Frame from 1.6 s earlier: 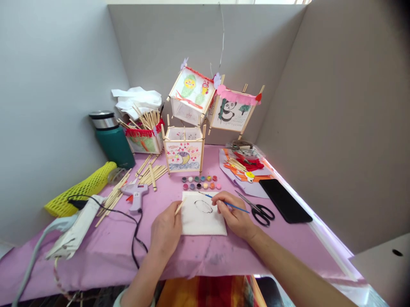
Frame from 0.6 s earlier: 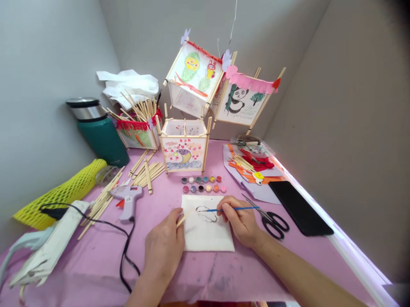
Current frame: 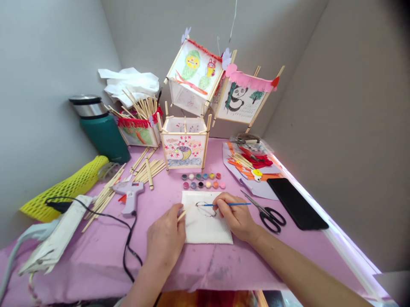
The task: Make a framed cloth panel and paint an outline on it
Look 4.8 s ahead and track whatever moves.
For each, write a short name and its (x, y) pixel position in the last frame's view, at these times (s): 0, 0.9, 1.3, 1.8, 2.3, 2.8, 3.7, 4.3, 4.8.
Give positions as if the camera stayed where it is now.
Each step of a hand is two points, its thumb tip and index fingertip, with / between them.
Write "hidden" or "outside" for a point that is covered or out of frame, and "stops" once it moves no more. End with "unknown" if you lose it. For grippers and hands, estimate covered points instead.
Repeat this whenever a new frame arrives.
thin blue paintbrush: (225, 205) (225, 205) (227, 205) (229, 205) (234, 202) (238, 200) (242, 196) (235, 197) (228, 220)
right hand: (219, 201)/(215, 210) (219, 202)/(215, 211) (221, 201)/(218, 211) (224, 200)/(222, 212) (229, 197)/(228, 211) (232, 195)/(234, 209) (237, 188)/(233, 200) (226, 196)/(219, 197) (222, 219)/(215, 219)

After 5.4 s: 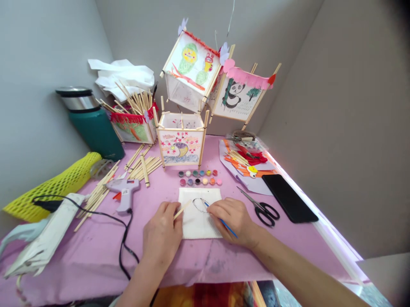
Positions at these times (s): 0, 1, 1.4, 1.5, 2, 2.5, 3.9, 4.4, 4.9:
thin blue paintbrush: (220, 218) (220, 219) (222, 213) (222, 215) (227, 210) (214, 169) (218, 174) (230, 178) (225, 197)
right hand: (214, 215)/(208, 215) (214, 214)/(210, 216) (217, 212)/(211, 211) (216, 213)/(211, 212) (220, 208)/(216, 210) (211, 171)/(208, 175) (212, 176)/(208, 177) (222, 179)/(219, 184) (219, 198)/(215, 201)

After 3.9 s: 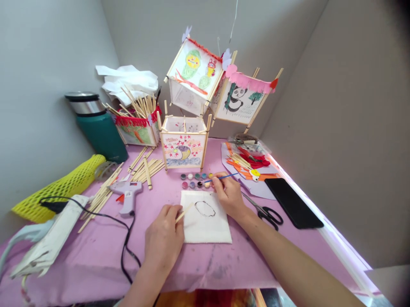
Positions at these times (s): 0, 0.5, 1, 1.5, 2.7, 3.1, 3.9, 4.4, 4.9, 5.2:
thin blue paintbrush: (220, 177) (232, 181) (227, 201) (224, 202) (225, 201) (225, 200) (226, 201) (227, 202) (227, 204) (228, 207)
right hand: (214, 179)/(210, 181) (224, 182)/(221, 187) (221, 202)/(217, 205) (217, 202)/(213, 205) (218, 201)/(215, 204) (219, 201)/(215, 204) (219, 202)/(217, 205) (221, 202)/(218, 205) (221, 204)/(220, 210) (223, 205)/(222, 212)

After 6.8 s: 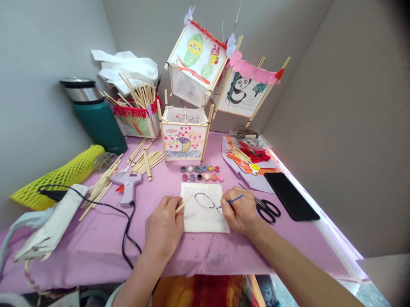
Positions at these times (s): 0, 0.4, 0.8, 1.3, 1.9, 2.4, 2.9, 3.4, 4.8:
thin blue paintbrush: (229, 202) (230, 202) (230, 202) (230, 200) (230, 198) (229, 197) (227, 197) (225, 197) (219, 195)
right hand: (224, 200)/(225, 209) (225, 200)/(225, 209) (225, 199)/(225, 208) (226, 197)/(224, 205) (224, 196)/(222, 203) (223, 196)/(221, 203) (222, 195)/(219, 204) (220, 195)/(218, 204) (212, 196)/(208, 199)

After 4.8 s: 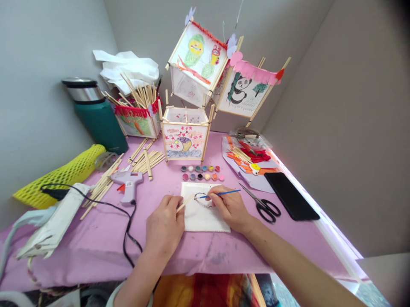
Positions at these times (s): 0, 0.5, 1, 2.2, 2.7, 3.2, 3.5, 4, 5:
thin blue paintbrush: (219, 194) (218, 194) (227, 175) (233, 186) (231, 186) (231, 188) (228, 189) (230, 188) (224, 188)
right hand: (213, 195)/(208, 199) (212, 194)/(208, 197) (221, 176)/(217, 183) (230, 183)/(227, 193) (228, 185)/(226, 194) (226, 186)/(226, 197) (224, 188)/(224, 199) (227, 186)/(226, 195) (219, 189)/(218, 199)

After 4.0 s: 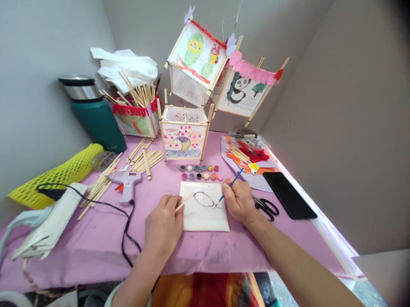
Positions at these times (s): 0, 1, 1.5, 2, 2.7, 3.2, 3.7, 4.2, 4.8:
thin blue paintbrush: (229, 188) (223, 187) (220, 188) (216, 188) (219, 184) (217, 185) (216, 187) (216, 188) (229, 180)
right hand: (226, 185)/(225, 195) (218, 188)/(217, 198) (215, 188)/(212, 198) (211, 189)/(209, 199) (213, 185)/(209, 192) (211, 186)/(208, 190) (211, 188)/(208, 197) (212, 188)/(210, 197) (222, 180)/(218, 186)

